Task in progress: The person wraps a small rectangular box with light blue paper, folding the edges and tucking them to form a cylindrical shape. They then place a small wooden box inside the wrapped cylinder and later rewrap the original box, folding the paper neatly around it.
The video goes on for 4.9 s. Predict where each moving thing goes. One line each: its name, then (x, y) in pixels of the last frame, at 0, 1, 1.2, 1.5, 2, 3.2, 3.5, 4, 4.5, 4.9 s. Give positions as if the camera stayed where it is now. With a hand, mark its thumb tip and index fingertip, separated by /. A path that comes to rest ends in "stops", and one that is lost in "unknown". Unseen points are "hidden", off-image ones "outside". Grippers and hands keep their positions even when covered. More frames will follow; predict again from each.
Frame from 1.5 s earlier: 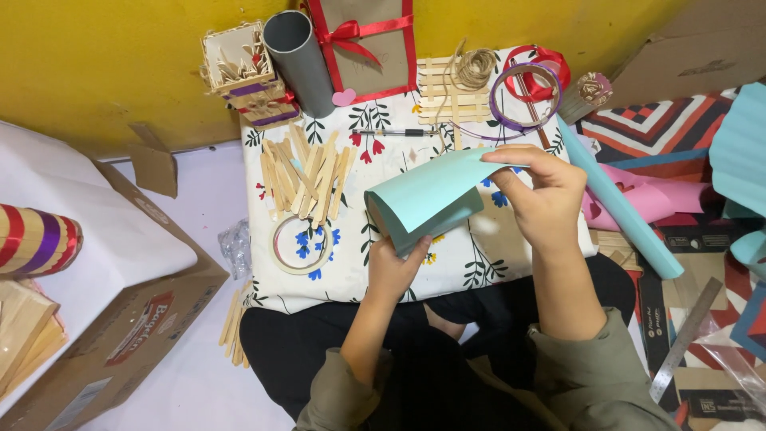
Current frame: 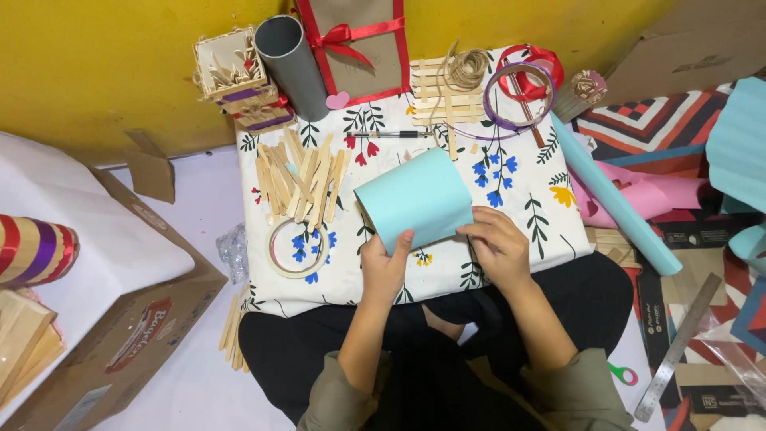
light blue paper sheet: (414, 201) (409, 203) (411, 200) (394, 168) (410, 175) (414, 176) (413, 176) (412, 220) (417, 224) (419, 224)
small box with white interior: hidden hidden hidden (394, 203) (412, 211) (416, 210) (416, 213) hidden hidden hidden
left hand: (407, 235)/(404, 231) (420, 237)/(387, 217) (423, 236)/(396, 220) (417, 243)/(423, 234) (414, 254)/(422, 249) (421, 252)/(434, 246) (420, 253)/(418, 249) (389, 238)/(384, 235) (394, 243)/(392, 244) (403, 251)/(399, 245)
right hand: (478, 224)/(462, 225) (458, 218)/(466, 207) (460, 220)/(469, 207) (442, 252)/(463, 197) (428, 266)/(447, 206) (436, 250)/(450, 245) (435, 249)/(448, 244) (498, 236)/(476, 228) (457, 245)/(464, 245) (442, 243)/(467, 218)

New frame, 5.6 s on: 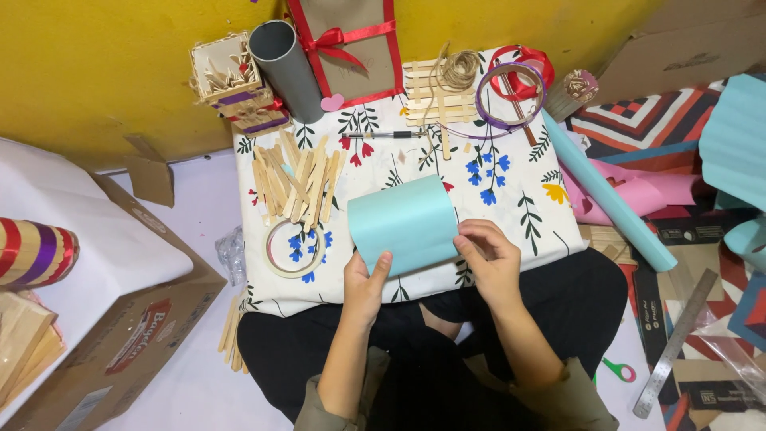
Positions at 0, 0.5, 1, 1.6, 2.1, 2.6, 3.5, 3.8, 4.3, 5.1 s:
light blue paper sheet: (403, 225) (404, 222) (403, 222) (404, 224) (405, 223) (407, 223) (404, 225) (412, 231) (416, 224) (418, 215)
left hand: (388, 254)/(389, 241) (389, 254)/(388, 237) (388, 255)/(384, 235) (402, 263)/(371, 227) (399, 263)/(376, 229) (399, 262)/(377, 226) (386, 240)/(386, 237) (382, 233)/(381, 219) (385, 220)/(376, 207) (273, 269)/(276, 262)
right hand: (454, 237)/(456, 230) (449, 238)/(458, 222) (452, 227)/(449, 228) (454, 232)/(449, 236) (456, 233)/(452, 237) (456, 233)/(452, 236) (451, 234)/(460, 219) (452, 224)/(464, 187) (455, 211)/(448, 193) (599, 232)/(609, 218)

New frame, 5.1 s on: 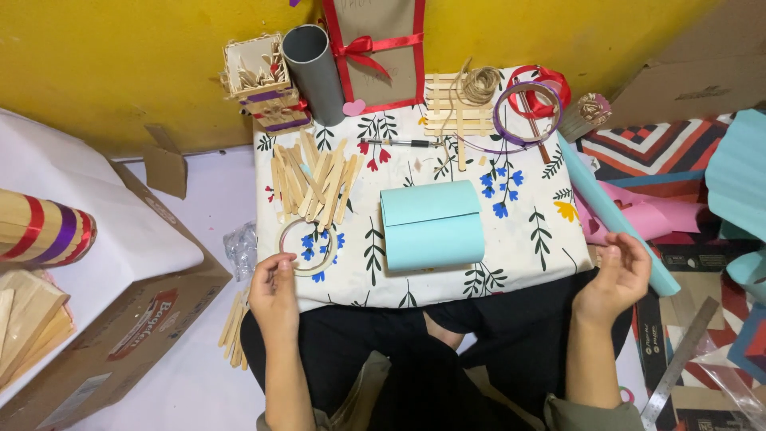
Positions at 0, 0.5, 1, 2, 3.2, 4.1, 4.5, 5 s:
white tape roll: (308, 245) (308, 243) (359, 310) (388, 321) (375, 316) (377, 329) (376, 329) (376, 338)
green-handled scissors: (625, 396) (625, 396) (625, 396) (625, 396) (598, 411) (412, 350) stops
strip of white tape: hidden hidden hidden (384, 307) (385, 291) (395, 307) (402, 302) (403, 308)
left hand: (288, 265)/(291, 258) (329, 272)/(318, 261) (378, 349)/(372, 340) (379, 334)/(378, 317) (376, 317)/(379, 305) (382, 329)/(388, 307) (383, 335)/(391, 305) (392, 344)/(397, 310)
right hand: (611, 248)/(622, 235) (644, 271)/(660, 261) (403, 334)/(402, 297) (585, 379)/(603, 367) (593, 411)/(602, 400) (418, 401)/(415, 345) (426, 407)/(423, 356) (427, 409)/(432, 370)

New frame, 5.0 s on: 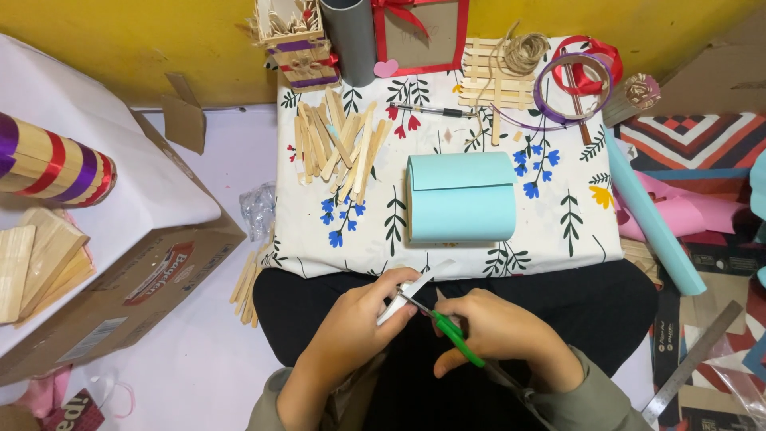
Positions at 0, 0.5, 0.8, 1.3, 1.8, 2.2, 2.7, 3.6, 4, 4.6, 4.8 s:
light blue paper sheet: (462, 198) (462, 198) (462, 198) (462, 198) (462, 198) (461, 197) (465, 193) (459, 176) (461, 170) stops
white tape roll: (394, 306) (396, 306) (331, 248) (331, 225) stops
green-handled scissors: (442, 321) (448, 323) (551, 267) (563, 204) (573, 191) stops
strip of white tape: (424, 279) (430, 268) (419, 258) (403, 241) (447, 192) (483, 153) (528, 103) (482, 93) (452, 107) (452, 94) (452, 93)
left hand: (410, 313)/(417, 280) (407, 321)/(417, 267) (366, 273)/(352, 221) (392, 257)/(388, 248) (430, 264)/(409, 220) (418, 213)/(410, 206) (421, 203)/(397, 164) (420, 96)/(427, 92) (418, 92)/(424, 89) (421, 93)/(426, 91) (424, 94)/(428, 91)
right hand: (440, 380)/(446, 344) (449, 386)/(446, 317) (519, 304)/(543, 258) (564, 229)/(576, 204) (502, 252)/(506, 246) (553, 200)/(564, 165) (509, 197)/(541, 122) (510, 88)/(508, 87) (476, 107)/(478, 106) (477, 93)/(477, 93) (477, 94)/(477, 94)

